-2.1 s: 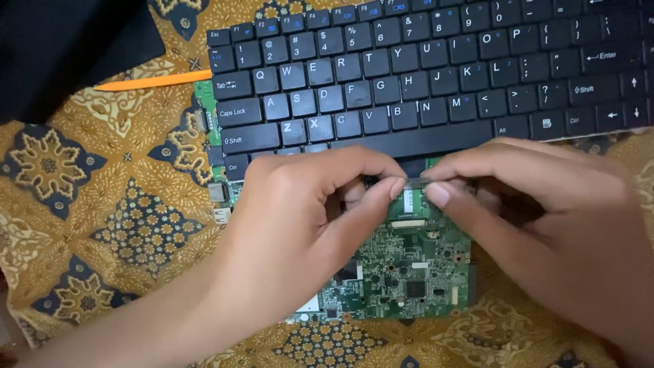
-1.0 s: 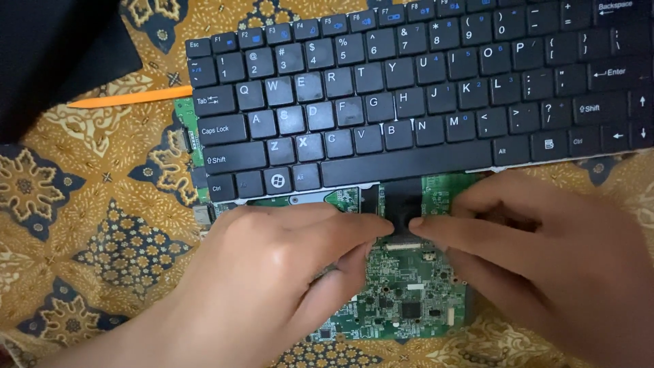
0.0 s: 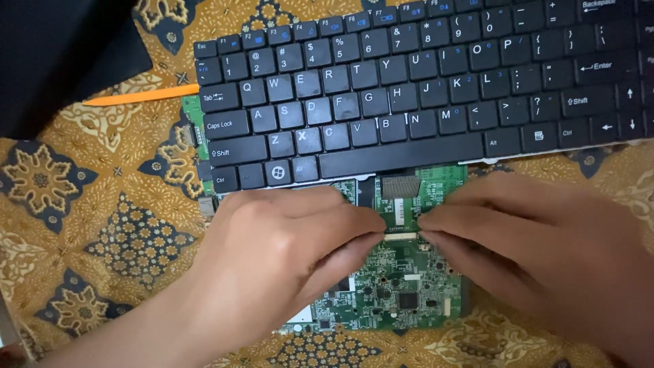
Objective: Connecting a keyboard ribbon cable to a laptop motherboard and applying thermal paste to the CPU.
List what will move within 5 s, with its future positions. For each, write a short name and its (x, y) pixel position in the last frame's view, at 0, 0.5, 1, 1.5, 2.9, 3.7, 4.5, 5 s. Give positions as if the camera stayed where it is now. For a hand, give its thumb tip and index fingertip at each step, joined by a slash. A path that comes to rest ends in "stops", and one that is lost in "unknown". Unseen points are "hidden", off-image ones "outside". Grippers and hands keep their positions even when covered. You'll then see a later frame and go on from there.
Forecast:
black keyboard ribbon cable: (400, 184) (400, 184) (400, 184) (400, 184) (394, 203) (390, 207) (402, 205) (405, 205)
left hand: (374, 235)/(375, 232) (376, 235)/(378, 228) (373, 234)/(377, 226) (369, 218)/(378, 166) (387, 228)/(398, 219) (352, 195)/(352, 214) (372, 205)/(376, 215) (370, 209)/(390, 215)
right hand: (445, 252)/(419, 220) (453, 257)/(420, 226) (449, 254)/(420, 227) (420, 200)/(407, 164) (424, 228)/(412, 206) (424, 227)/(413, 214) (427, 227)/(411, 228) (426, 239)/(415, 234)

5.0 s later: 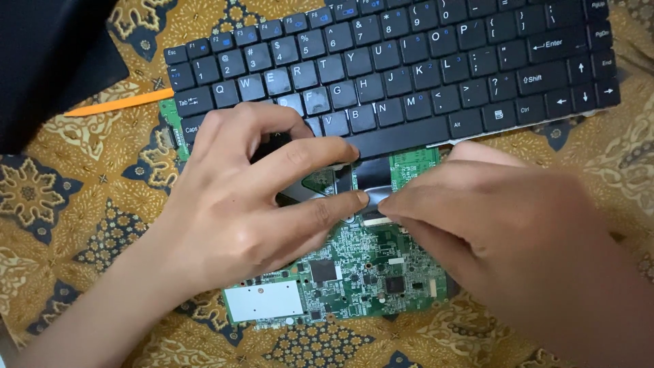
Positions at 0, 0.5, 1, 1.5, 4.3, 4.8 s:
black laptop keyboard: (390, 71) (391, 72) (391, 73) (392, 72) outside outside
left hand: (345, 195)/(364, 198) (352, 211)/(366, 202) (351, 211)/(359, 210) (349, 216)/(362, 211) (276, 168)/(282, 156) (262, 164)/(316, 150)
right hand: (401, 219)/(390, 216) (413, 234)/(390, 207) (440, 223)/(388, 216) (438, 218)/(402, 197) (614, 181)/(625, 139) outside

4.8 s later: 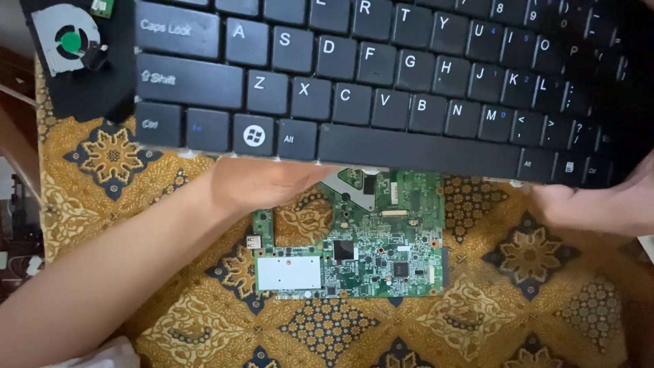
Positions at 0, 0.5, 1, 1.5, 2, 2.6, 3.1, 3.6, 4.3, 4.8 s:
black laptop keyboard: (419, 55) (404, 76) (389, 98) (406, 114) stops
left hand: (299, 170)/(341, 167) (334, 188)/(370, 191) (399, 189)/(377, 215) (391, 185)/(389, 190) (393, 198)/(400, 203) (375, 193)/(384, 187) (374, 190)/(384, 184) (373, 192)/(381, 184) (374, 192)/(383, 186) (375, 194)/(383, 189)

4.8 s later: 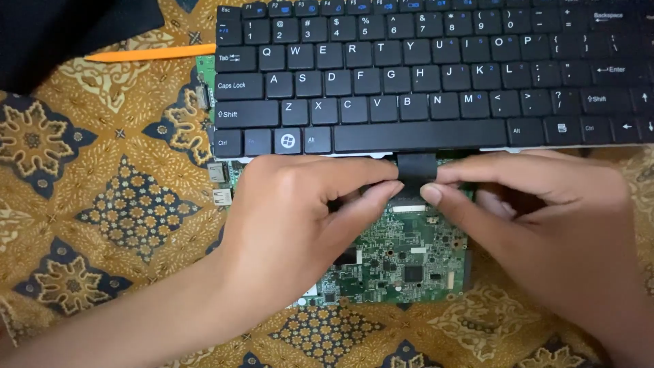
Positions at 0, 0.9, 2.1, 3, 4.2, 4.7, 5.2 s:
left hand: (391, 188)/(402, 180) (392, 193)/(403, 189) (389, 197)/(392, 212) (400, 184)/(406, 193) (399, 186)/(401, 202) (388, 193)/(389, 214) (364, 220)/(372, 207)
right hand: (435, 189)/(438, 171) (437, 190)/(435, 175) (440, 190)/(443, 207) (434, 192)/(440, 205) (436, 197)/(440, 202) (434, 197)/(439, 198) (431, 202)/(433, 213)

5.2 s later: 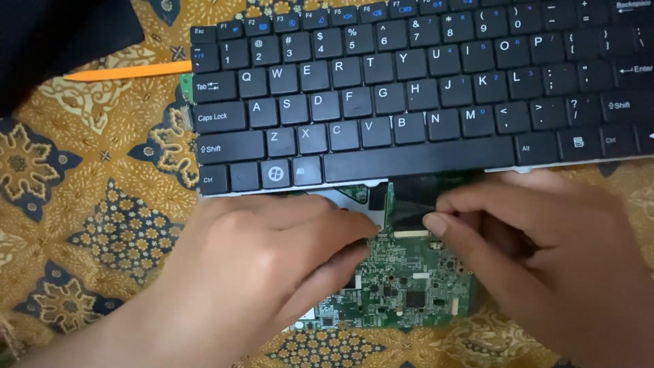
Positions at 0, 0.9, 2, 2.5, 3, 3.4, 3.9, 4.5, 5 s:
black keyboard ribbon cable: (413, 202) (411, 196) (431, 185) (433, 179) (429, 161) stops
left hand: (360, 249)/(369, 232) (363, 287)/(372, 248) (399, 262)/(394, 219) (420, 230)/(404, 218) (407, 220)/(396, 220) (397, 254)/(394, 238) (374, 236)/(371, 221) (363, 226)/(388, 231) (376, 238)/(392, 228)
right hand: (435, 221)/(437, 230) (431, 204)/(426, 197) (453, 192)/(446, 187) (456, 184)/(445, 173) (453, 208)/(427, 195) (443, 251)/(416, 238) (445, 242)/(417, 216) (453, 256)/(415, 223) (463, 237)/(430, 222)

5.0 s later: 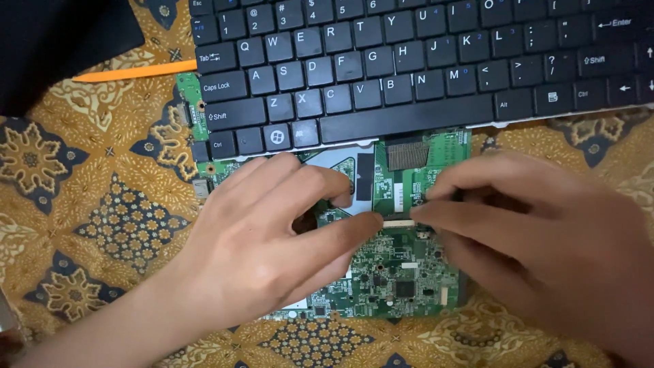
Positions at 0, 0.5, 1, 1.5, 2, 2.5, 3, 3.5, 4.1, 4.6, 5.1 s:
left hand: (357, 227)/(371, 217) (362, 232)/(366, 210) (368, 242)/(376, 222) (374, 244)/(380, 225) (374, 238)/(377, 225) (375, 237)/(377, 225) (374, 241)/(379, 228) (387, 234)/(386, 217) (382, 228)/(384, 216) (381, 241)/(376, 224) (374, 239)/(373, 222)
right hand: (444, 228)/(413, 214) (440, 229)/(412, 218) (435, 228)/(413, 215) (437, 228)/(422, 224) (445, 232)/(423, 228) (443, 232)/(423, 226) (450, 236)/(420, 225) (440, 225)/(424, 221) (427, 219)/(419, 218) (437, 238)/(425, 228) (443, 234)/(432, 227)

